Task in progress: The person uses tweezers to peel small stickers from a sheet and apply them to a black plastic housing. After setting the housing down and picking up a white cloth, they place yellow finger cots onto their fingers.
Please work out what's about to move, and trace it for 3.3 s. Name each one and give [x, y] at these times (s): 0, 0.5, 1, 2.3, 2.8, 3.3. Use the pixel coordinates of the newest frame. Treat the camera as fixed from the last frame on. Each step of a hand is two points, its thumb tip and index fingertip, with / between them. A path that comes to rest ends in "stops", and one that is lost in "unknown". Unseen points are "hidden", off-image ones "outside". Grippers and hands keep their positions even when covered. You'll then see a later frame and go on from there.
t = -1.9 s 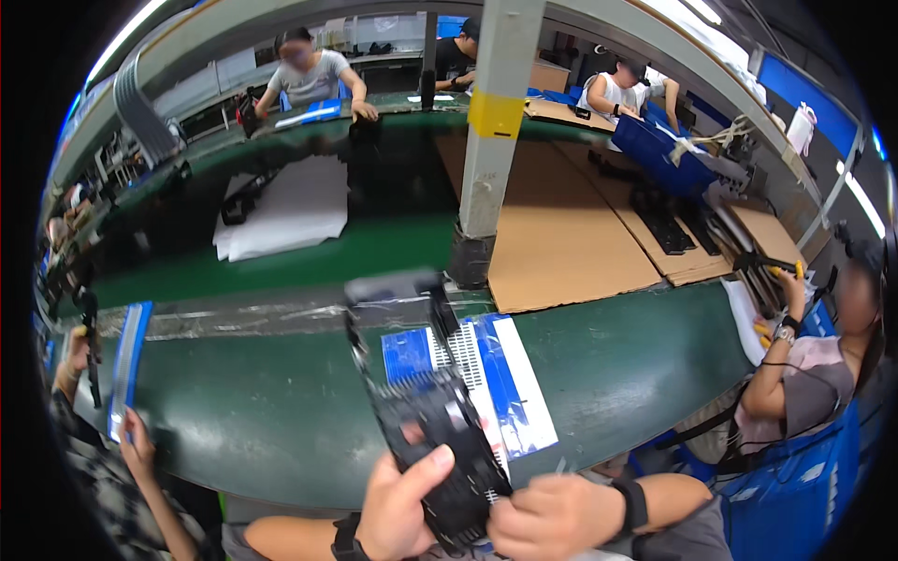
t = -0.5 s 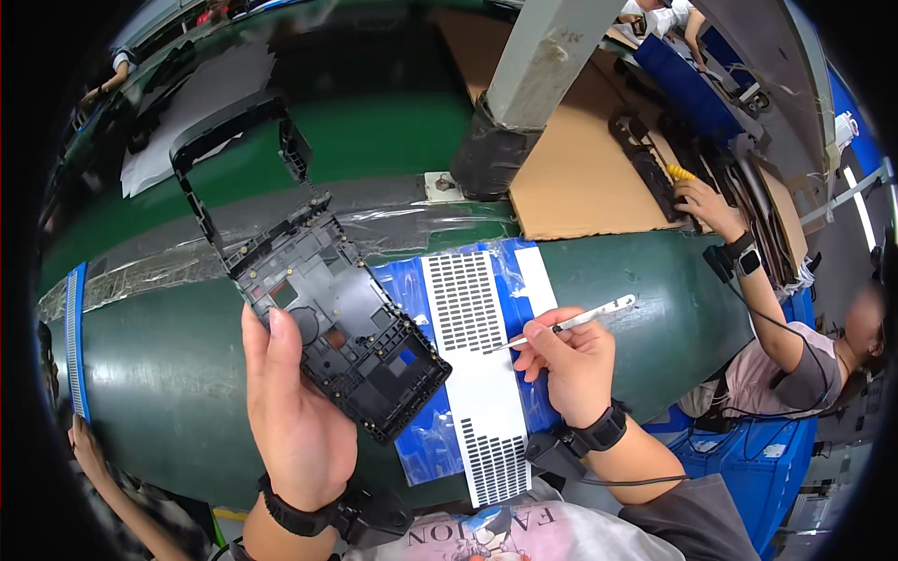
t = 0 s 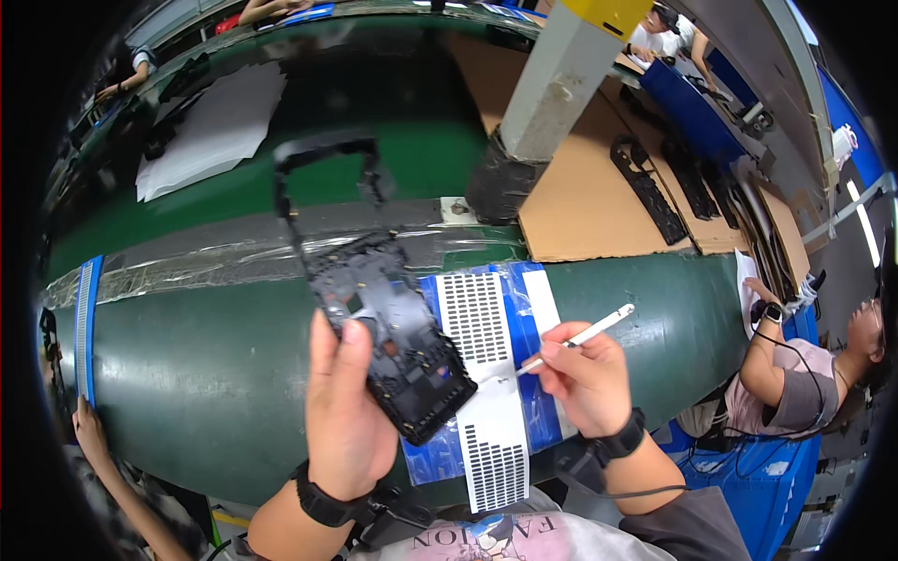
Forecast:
metal tweezers: [577, 339] [528, 366] [518, 367] [575, 336] [525, 358] [520, 353]
black plastic housing: [372, 292] [402, 322] [396, 313] [349, 300] [407, 324] [400, 328]
left hand: [354, 321]/[365, 281] [380, 334]/[409, 301] [392, 345]/[401, 295] [355, 320]/[357, 267] [391, 343]/[405, 292] [396, 352]/[398, 292]
right hand: [549, 347]/[546, 339] [492, 380]/[491, 357] [485, 383]/[481, 354] [547, 338]/[544, 321] [490, 369]/[486, 336] [478, 366]/[476, 329]

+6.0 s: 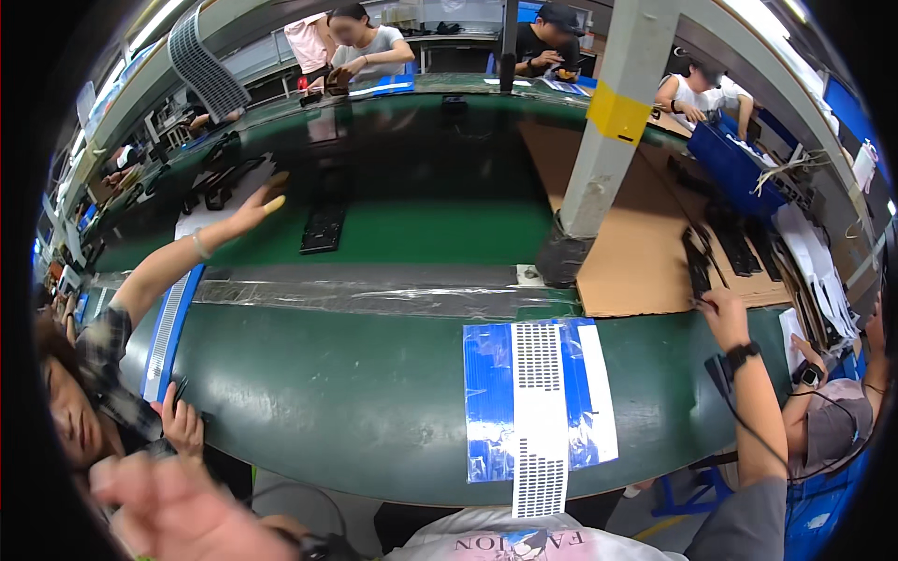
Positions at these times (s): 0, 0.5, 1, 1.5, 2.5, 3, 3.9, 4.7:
metal tweezers: hidden hidden [594, 366] [589, 367] [558, 390] [575, 380] [597, 366] [567, 381]
black plastic housing: [699, 264] [524, 389] [414, 305] [446, 310] [473, 340] [471, 337] [418, 306] [480, 342]
left hand: outside/[202, 523] [534, 426]/[536, 390] [385, 328]/[389, 298] [405, 335]/[411, 308] [448, 354]/[466, 333] [452, 358]/[465, 333] [367, 325]/[377, 294] [448, 354]/[459, 326]
right hand: [705, 309]/[708, 303] [582, 525]/[574, 508] [568, 361]/[557, 366] [559, 371]/[557, 366] [528, 401]/[526, 379] unknown

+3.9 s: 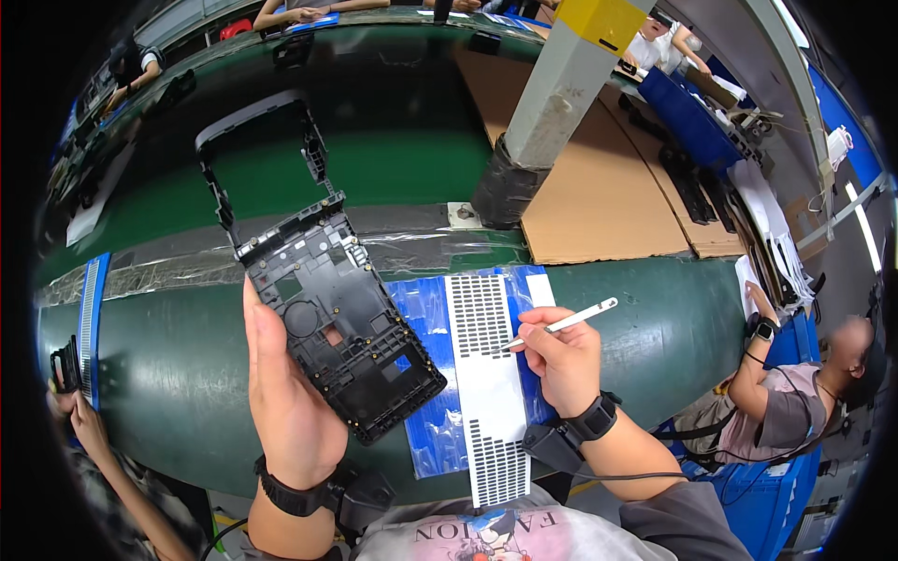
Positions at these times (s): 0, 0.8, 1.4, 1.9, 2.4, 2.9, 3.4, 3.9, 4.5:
metal tweezers: [560, 325] [538, 361] [520, 355] [523, 349] [649, 341] hidden hidden hidden [551, 334]
black plastic housing: [320, 273] [416, 318] [409, 319] [406, 314] [345, 158] [325, 135] stops
black plastic housing: hidden hidden hidden hidden [695, 184] [695, 184] [710, 207] [619, 508] [333, 288]
left hand: [258, 306]/[275, 255] [373, 332]/[386, 287] [378, 341]/[386, 291] [376, 340]/[381, 288] [322, 149]/[324, 158] [233, 390]/[207, 337] [243, 434]/[230, 400] [530, 515]/[541, 468] [316, 313]/[311, 274]
right hand: [527, 330]/[525, 316] [502, 374]/[496, 342] [483, 364]/[479, 332] [485, 356]/[483, 323] [637, 331]/[632, 320] [699, 230]/[695, 216] [701, 243]/[704, 232] [662, 537]/[649, 526] [527, 312]/[503, 333]

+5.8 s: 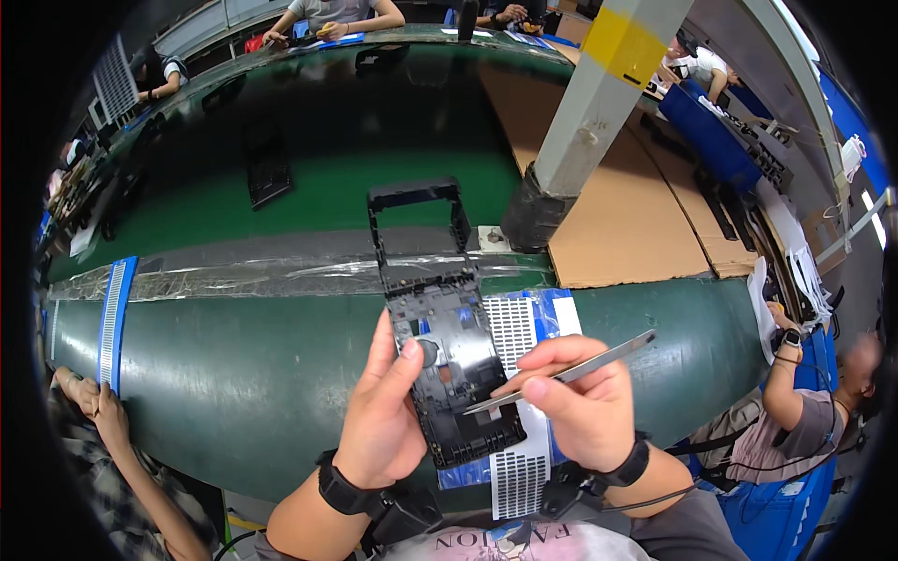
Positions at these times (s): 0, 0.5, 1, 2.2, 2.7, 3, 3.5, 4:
metal tweezers: [561, 376] [543, 378] [541, 375] [568, 347] [567, 374] [547, 366] [544, 362] [542, 359]
black plastic housing: [443, 325] [443, 326] [439, 328] [376, 289] [455, 340] [455, 340] [452, 340] [448, 340]
left hand: [418, 344]/[413, 296] [419, 344]/[422, 299] [422, 347]/[414, 297] [347, 323]/[327, 273] [424, 352]/[414, 303] [429, 354]/[430, 305] unknown
right hand: [531, 385]/[526, 357] [506, 389]/[500, 363] [506, 387]/[498, 358] [534, 351]/[529, 340] [540, 378]/[535, 349] [515, 374]/[509, 347] [511, 365]/[504, 341] [509, 362]/[503, 336]

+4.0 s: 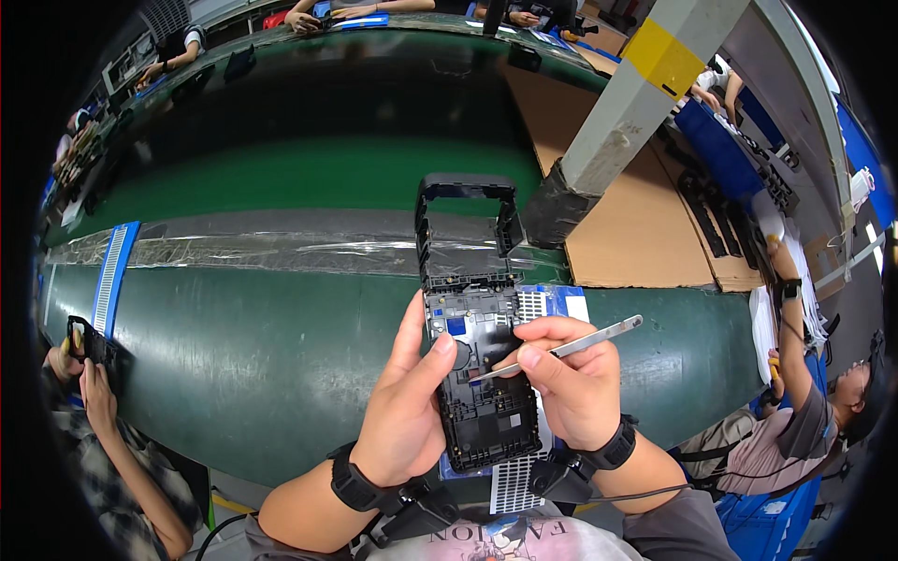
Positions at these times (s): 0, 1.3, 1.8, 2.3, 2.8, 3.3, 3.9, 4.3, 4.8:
metal tweezers: [558, 352] hidden hidden hidden [778, 532] [736, 325] [703, 265] [686, 290] [603, 385]
black plastic housing: [477, 323] [108, 341] stops
black plastic housing: [702, 213] [702, 213] [702, 213] [702, 213] [702, 213] [702, 213] [704, 226] [734, 414] [392, 269]
left hand: [446, 337]/[444, 286] [380, 250]/[363, 221] [384, 281]/[370, 244] [397, 290]/[384, 260] [397, 296]/[389, 265] [406, 310]/[397, 270] [419, 325]/[406, 285] [541, 551]/[579, 485] [390, 296]/[411, 259]
right hand: [525, 352]/[520, 326] [738, 484]/[716, 495] unknown

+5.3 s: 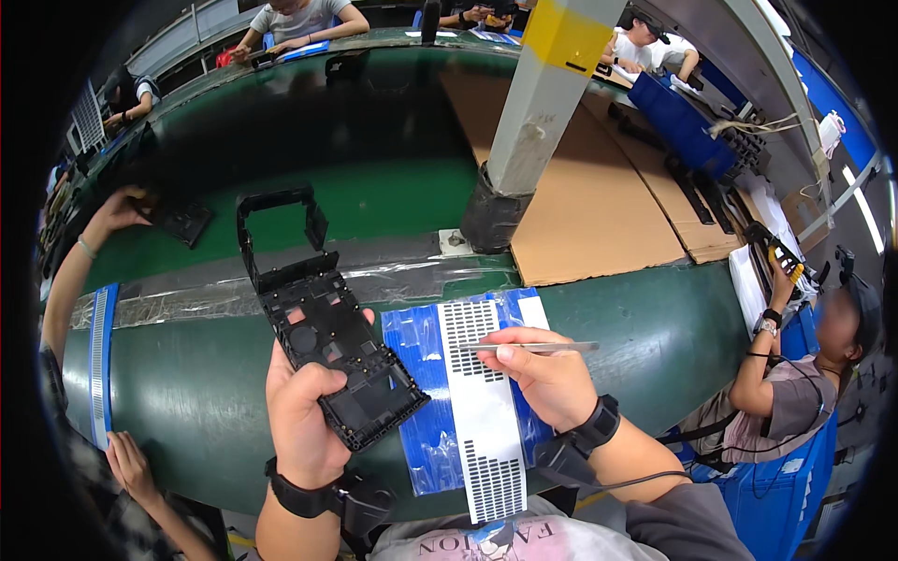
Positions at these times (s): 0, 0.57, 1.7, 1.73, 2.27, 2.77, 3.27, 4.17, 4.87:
metal tweezers: [530, 346] [536, 349] [528, 378] [520, 377] [509, 371] [511, 370] [508, 372] [541, 344] [549, 342]
black plastic housing: [327, 320] [359, 317] [405, 337] [407, 339] [404, 337] [402, 337] [375, 324] [328, 299] [328, 305]
left hand: [334, 375]/[329, 301] [331, 336]/[340, 305] [390, 352]/[400, 318] [396, 356]/[407, 321] [402, 357]/[414, 321] [430, 393]/[408, 316] unknown
right hand: [507, 345]/[494, 335] [501, 358]/[499, 356] [498, 385]/[498, 349] [482, 398]/[483, 354] [483, 382]/[484, 351] [484, 380]/[484, 350] [481, 380]/[481, 348] [515, 343]/[517, 332] [518, 341]/[519, 329]

